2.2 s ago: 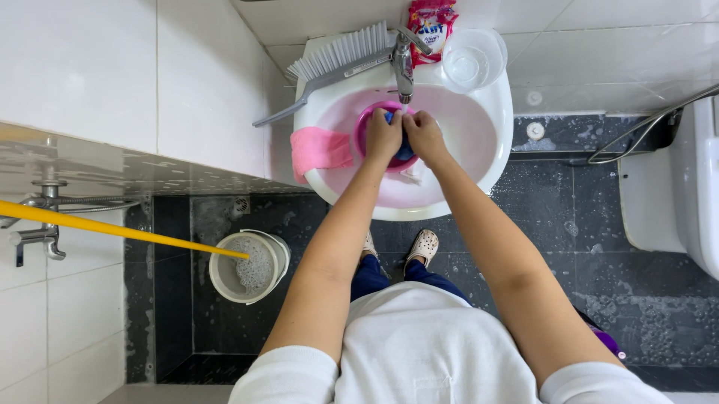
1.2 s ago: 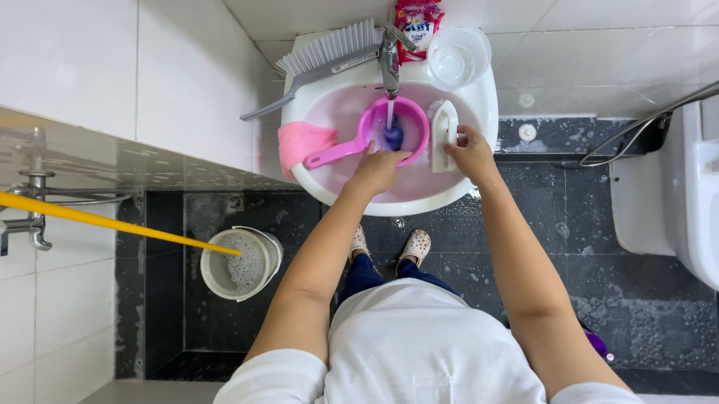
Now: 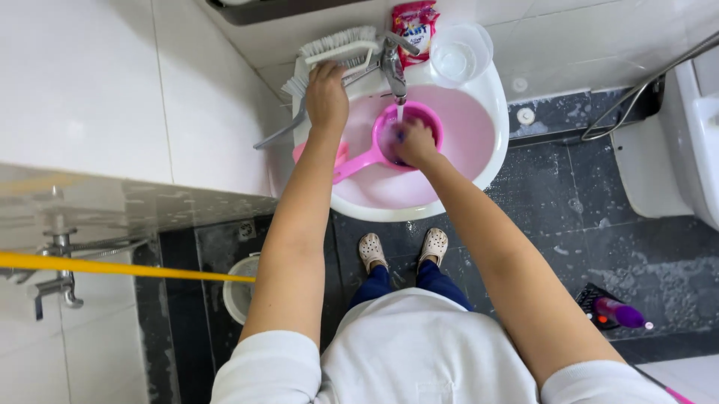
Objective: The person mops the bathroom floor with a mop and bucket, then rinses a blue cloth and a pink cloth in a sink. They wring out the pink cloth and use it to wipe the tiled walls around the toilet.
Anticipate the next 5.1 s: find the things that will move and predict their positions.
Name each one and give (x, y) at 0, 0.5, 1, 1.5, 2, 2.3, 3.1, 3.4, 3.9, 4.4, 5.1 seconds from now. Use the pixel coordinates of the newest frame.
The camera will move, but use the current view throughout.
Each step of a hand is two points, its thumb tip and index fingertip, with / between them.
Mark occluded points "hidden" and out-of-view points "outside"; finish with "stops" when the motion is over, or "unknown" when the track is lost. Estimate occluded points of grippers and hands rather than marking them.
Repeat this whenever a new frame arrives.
blue cloth: (401, 136) (405, 154) (413, 150) (420, 134) (422, 140) (416, 148) (415, 148) (418, 140) (409, 159) (417, 139) (412, 159)
left hand: (339, 79)/(343, 66) (400, 135)/(405, 128) (416, 113)/(423, 120) (393, 130)/(392, 124) (395, 158)/(396, 157) (396, 152)/(398, 152) (405, 133)/(395, 119) (391, 119)/(394, 115) (364, 93)/(371, 90) (412, 122)/(414, 124) (408, 132)/(408, 122)
right hand: (396, 138)/(395, 123) (395, 148)/(395, 141) (416, 156)/(408, 144) (439, 126)/(435, 105) (420, 121)/(420, 114) (405, 132)/(402, 129) (404, 134)/(402, 123) (428, 100)/(424, 97) (447, 135)/(458, 133) (421, 133)/(424, 126) (401, 149)/(396, 147)

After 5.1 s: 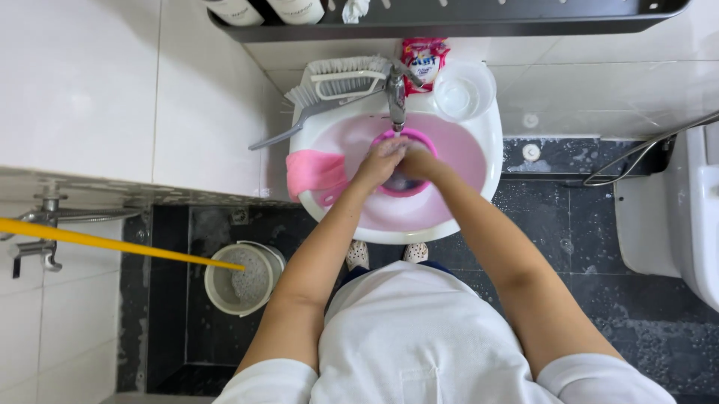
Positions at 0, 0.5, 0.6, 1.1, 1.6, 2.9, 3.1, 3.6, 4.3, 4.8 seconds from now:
pink plastic water dipper: (402, 164) (402, 164) (402, 164) (402, 164) (402, 154) (312, 136) (307, 139) (382, 106) (435, 118) (392, 140)
blue cloth: (401, 176) (420, 139) (425, 148) (405, 136) (428, 186) (383, 202) stops
pink cloth: (315, 172) (315, 172) (315, 172) (315, 172) (315, 172) (328, 173) (363, 187) (409, 191) (393, 185) (429, 186)
left hand: (405, 148)/(407, 137) (422, 146)/(409, 123) (439, 152)/(425, 129) (420, 136)/(410, 135) (381, 168)/(363, 174) (320, 183)/(330, 187) (319, 179)/(332, 167) (414, 153)/(416, 139) (407, 141)/(405, 125) (344, 170)/(344, 151)
right hand: (398, 162)/(394, 159) (441, 127)/(425, 130) (433, 129)/(414, 138) (425, 134)/(414, 137) (471, 137)/(466, 151) (334, 185)/(333, 168) (361, 182)/(374, 190) (416, 152)/(423, 152) (390, 151)/(397, 136) (454, 163)/(458, 159)

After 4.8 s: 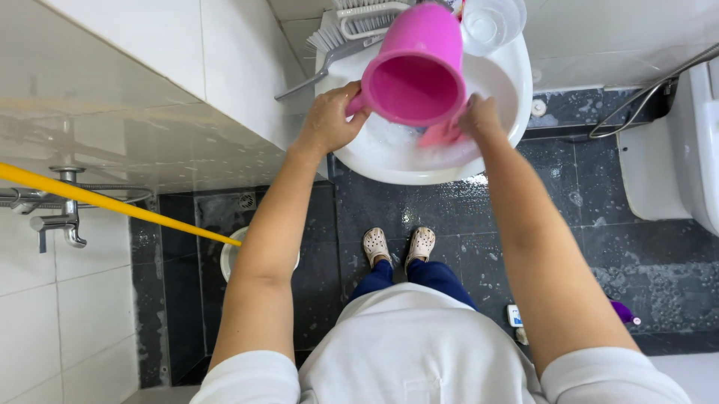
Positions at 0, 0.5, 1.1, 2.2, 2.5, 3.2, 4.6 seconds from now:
pink plastic water dipper: (416, 70) (382, 88) (418, 84) (420, 89) stops
blue cloth: (424, 113) (424, 113) (424, 113) (455, 91) (497, 55) (523, 66) outside
pink cloth: (442, 135) (441, 118) (463, 143) (453, 124) stops
left hand: (368, 109)/(365, 91) (358, 119)/(346, 119) (391, 113)/(383, 112) (439, 97)/(442, 90) (470, 94)/(470, 58) (522, 72)/(502, 57) (479, 19)/(479, 7)
right hand: (462, 112)/(465, 109) (443, 102)/(439, 94) (451, 139)/(442, 136) (447, 110)/(447, 98) (497, 67)/(488, 62) (500, 65)/(481, 73) (502, 22)/outside

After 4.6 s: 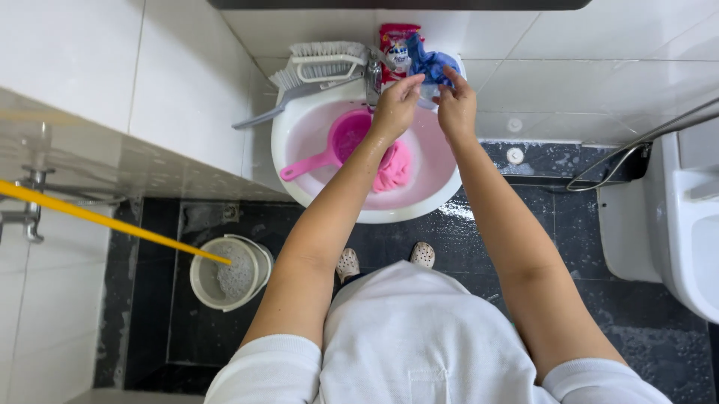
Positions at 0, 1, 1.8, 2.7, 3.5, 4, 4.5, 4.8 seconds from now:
pink cloth: (392, 168) (388, 174) (335, 156) (350, 150) (347, 140) (347, 136) (342, 124) (359, 138)
left hand: (419, 86)/(422, 75) (391, 121)/(387, 118) (341, 138)/(341, 138) (361, 147)/(364, 129) (368, 132)/(365, 128) (356, 125)/(352, 133) (324, 96)/(332, 100) (361, 127)/(359, 124)
right hand: (443, 89)/(447, 65) (386, 190)/(384, 163) (370, 145)/(381, 139) (369, 146)/(369, 142) (377, 137)/(379, 119) (407, 133)/(400, 124) (428, 127)/(420, 128) (400, 127)/(394, 124)

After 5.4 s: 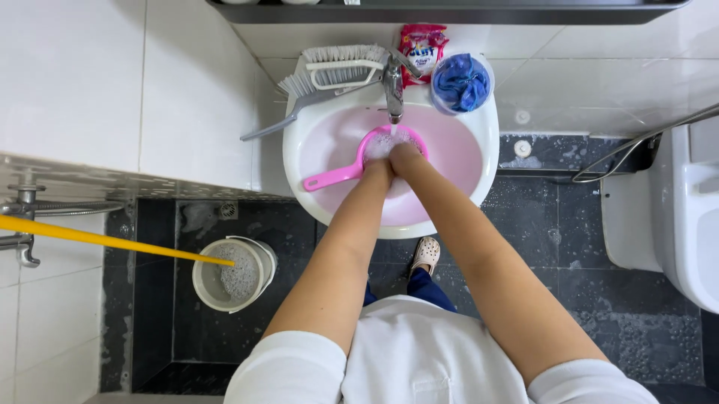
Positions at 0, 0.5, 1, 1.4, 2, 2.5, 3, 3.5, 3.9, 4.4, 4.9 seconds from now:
pink cloth: (392, 164) (388, 170) (379, 153) (385, 148) (371, 176) (370, 173) (410, 130) (377, 142) (386, 152) (382, 159) (389, 158)
left hand: (405, 144)/(408, 139) (389, 139)/(396, 130) (373, 139)/(382, 136) (357, 110)/(362, 119) (379, 146)/(379, 147) (377, 143)/(381, 136) (377, 153)/(381, 143) (350, 129)/(361, 115) (380, 126)/(381, 120) (381, 123)/(395, 129) (413, 141)/(397, 156)
right hand: (395, 154)/(395, 153) (385, 161)/(378, 155) (387, 128)/(379, 126) (413, 133)/(408, 128) (382, 167)/(381, 165) (377, 169)/(373, 167) (433, 106)/(434, 101) (404, 133)/(388, 136) (407, 148)/(387, 145) (396, 152)/(384, 152) (379, 203)/(376, 198)

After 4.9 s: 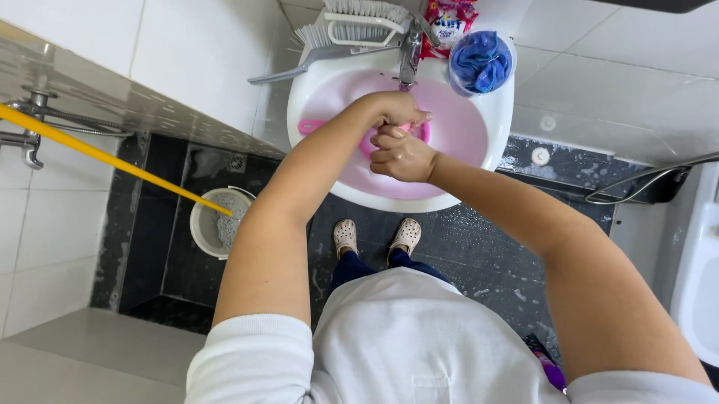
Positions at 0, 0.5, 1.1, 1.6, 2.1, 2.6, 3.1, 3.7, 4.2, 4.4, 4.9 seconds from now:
pink plastic water dipper: (395, 135) (395, 135) (395, 135) (392, 132) (390, 126) (346, 110) (334, 99) (373, 129) (436, 111) (465, 89) (488, 125)
pink cloth: (402, 129) (417, 117) (435, 101) (428, 125) (446, 149) (395, 165) (386, 147) (406, 166) (432, 158) (404, 162) (385, 167)
left hand: (431, 118)/(412, 131) (432, 130)/(420, 130) (393, 74)/(403, 69) (367, 116)/(357, 106) (362, 145)/(359, 156) (335, 153)/(332, 145) (331, 149)/(331, 148) (372, 163)/(387, 167) (405, 177)/(420, 172) (417, 152)/(429, 151) (425, 150)/(438, 153)
right hand: (382, 172)/(380, 166) (375, 147)/(365, 138) (426, 39)/(438, 25) (425, 74)/(425, 56) (454, 128)/(444, 128) (401, 142)/(408, 140) (384, 136)/(389, 119) (413, 149)/(421, 139) (421, 156)/(431, 142) (410, 152)/(423, 140) (399, 148)/(400, 148)

